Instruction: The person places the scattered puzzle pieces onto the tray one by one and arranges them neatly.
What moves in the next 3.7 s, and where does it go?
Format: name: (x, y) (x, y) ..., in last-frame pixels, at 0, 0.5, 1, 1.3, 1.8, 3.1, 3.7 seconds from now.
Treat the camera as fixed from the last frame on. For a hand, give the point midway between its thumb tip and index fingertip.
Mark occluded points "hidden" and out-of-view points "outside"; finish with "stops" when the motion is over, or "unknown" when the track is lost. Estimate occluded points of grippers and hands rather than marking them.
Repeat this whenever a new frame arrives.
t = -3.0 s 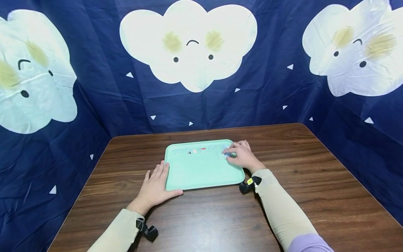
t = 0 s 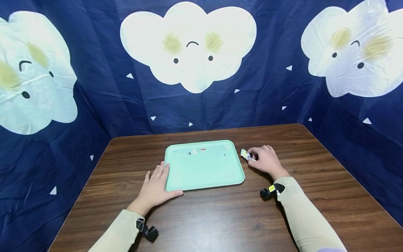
small colorful puzzle piece: (246, 155) (240, 153) (235, 153) (230, 152) (222, 151) (205, 154) (199, 158)
right hand: (245, 158) (239, 155) (232, 153) (228, 153) (220, 152) (202, 155) (197, 158)

